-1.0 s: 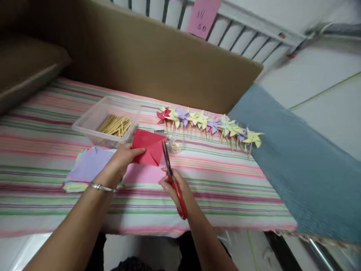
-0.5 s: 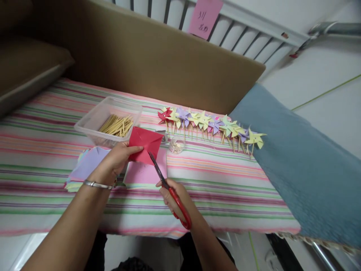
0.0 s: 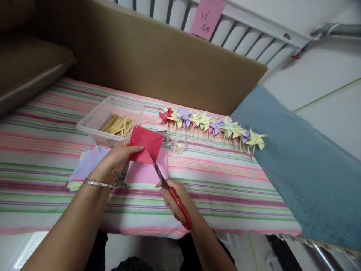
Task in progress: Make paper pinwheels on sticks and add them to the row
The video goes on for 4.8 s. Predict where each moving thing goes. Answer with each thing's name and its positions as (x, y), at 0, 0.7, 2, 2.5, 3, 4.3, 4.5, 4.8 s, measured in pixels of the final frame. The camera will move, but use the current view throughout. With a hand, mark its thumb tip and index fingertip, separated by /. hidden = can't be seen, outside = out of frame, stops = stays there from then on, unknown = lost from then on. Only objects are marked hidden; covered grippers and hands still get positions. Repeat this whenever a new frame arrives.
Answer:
red pinwheel paper: (146, 145) (147, 146) (161, 165) (171, 167) (161, 156) (149, 151) stops
red-handled scissors: (170, 192) (171, 192) (198, 174) (200, 171) (188, 172) (178, 193) stops
left hand: (147, 148)/(145, 146) (149, 148)/(145, 146) (161, 166)/(159, 166) (166, 158)/(167, 161) (165, 155)/(163, 151) (152, 151)/(152, 146) stops
right hand: (159, 189)/(158, 188) (160, 189)/(158, 189) (188, 170)/(190, 163) (188, 171)/(191, 162) (176, 170)/(181, 162) (165, 191)/(163, 190) stops

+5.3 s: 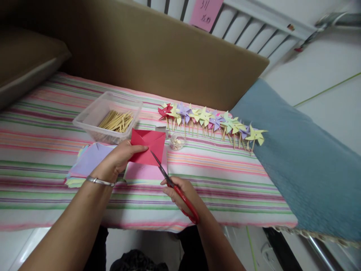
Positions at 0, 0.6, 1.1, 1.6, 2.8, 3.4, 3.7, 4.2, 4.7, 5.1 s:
red pinwheel paper: (148, 147) (148, 147) (148, 147) (143, 141) (180, 150) (169, 152) (157, 144) (157, 144) (161, 146) (164, 147)
red-handled scissors: (175, 187) (175, 188) (176, 191) (190, 200) (211, 176) stops
left hand: (151, 147)/(151, 143) (150, 147)/(149, 145) (150, 148)/(149, 145) (145, 141)/(144, 136) (157, 142)/(167, 141) (168, 152)/(166, 148) (157, 144)/(155, 141) (157, 145)/(155, 142) (163, 150)/(160, 146) (164, 152)/(162, 150)
right hand: (162, 189)/(162, 187) (162, 188)/(162, 188) (161, 190)/(162, 187) (183, 205)/(180, 201) (187, 148)/(186, 144) (173, 150)/(172, 148) (176, 153)/(177, 142) (163, 161)/(157, 158) (163, 157)/(162, 158) (167, 154)/(167, 155)

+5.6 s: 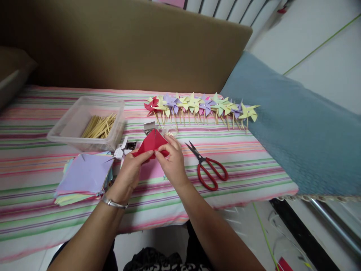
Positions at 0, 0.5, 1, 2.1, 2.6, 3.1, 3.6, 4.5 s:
red pinwheel paper: (152, 145) (156, 151) (161, 156) (140, 149) (141, 149) (148, 151) (151, 153) (156, 158)
left hand: (153, 151)/(152, 147) (157, 156)/(154, 155) (162, 158)/(160, 155) (142, 148)/(141, 147) (143, 148)/(142, 147) (150, 152)/(149, 150) (154, 156)/(152, 155) (156, 161)/(155, 160)
right hand: (156, 151)/(157, 153) (162, 153)/(165, 136) (160, 155)/(162, 143) (158, 160)/(149, 159) (157, 161)/(150, 161) (153, 161)/(152, 162) (156, 157)/(156, 159) (159, 157)/(161, 142)

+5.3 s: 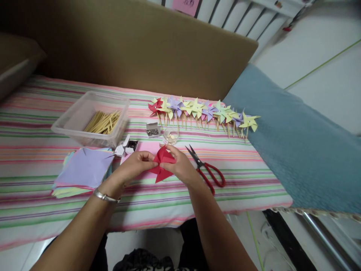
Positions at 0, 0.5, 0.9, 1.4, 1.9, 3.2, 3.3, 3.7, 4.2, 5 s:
red pinwheel paper: (161, 164) (159, 155) (153, 155) (142, 149) (146, 151) (151, 156) (151, 156) (156, 164) (158, 162) (154, 156)
left hand: (159, 165)/(158, 163) (161, 155)/(159, 155) (155, 153)/(151, 154) (145, 146)/(141, 147) (150, 150)/(146, 150) (155, 158)/(154, 156) (154, 157)/(152, 155) (156, 168)/(157, 167) (157, 162)/(156, 154) (158, 155)/(157, 153)
right hand: (160, 164)/(160, 146) (160, 152)/(166, 143) (161, 152)/(164, 142) (159, 161)/(149, 159) (155, 159)/(154, 159) (156, 156)/(156, 158) (159, 155)/(158, 154) (160, 166)/(155, 153) (160, 164)/(157, 154) (158, 155)/(161, 146)

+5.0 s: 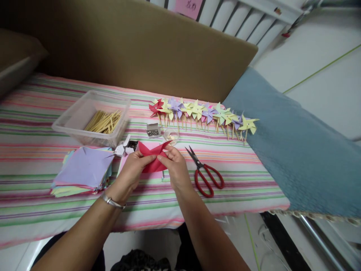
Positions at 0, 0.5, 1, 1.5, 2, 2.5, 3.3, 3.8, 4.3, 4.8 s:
red pinwheel paper: (154, 157) (142, 150) (143, 151) (143, 151) (144, 151) (146, 153) (150, 156) (150, 158) (151, 158) (146, 147)
left hand: (158, 155)/(157, 154) (145, 148)/(141, 148) (146, 149)/(141, 150) (145, 150)/(142, 150) (147, 150)/(144, 150) (149, 152)/(147, 151) (153, 157)/(151, 156) (156, 157)/(154, 157) (158, 158)/(157, 154) (148, 148)/(146, 149)
right hand: (158, 156)/(162, 146) (159, 162)/(151, 154) (155, 162)/(149, 160) (158, 161)/(152, 159) (152, 164)/(149, 164) (152, 163)/(152, 163) (156, 157)/(155, 160) (157, 158)/(156, 160) (158, 158)/(157, 160) (165, 150)/(165, 152)

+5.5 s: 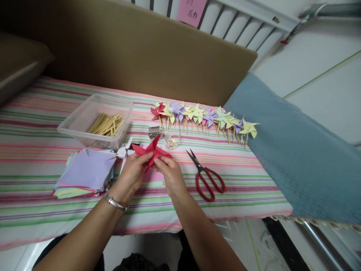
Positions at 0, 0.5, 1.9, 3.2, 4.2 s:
red pinwheel paper: (152, 152) (151, 152) (138, 145) (127, 143) (116, 139)
left hand: (155, 153)/(153, 154) (154, 153)/(151, 155) (140, 146)/(136, 150) (129, 142)/(128, 144) (119, 139)/(115, 140)
right hand: (154, 158)/(152, 160) (155, 159)/(154, 161) (148, 159)/(146, 160) (148, 136)/(151, 135) (151, 167)/(145, 166)

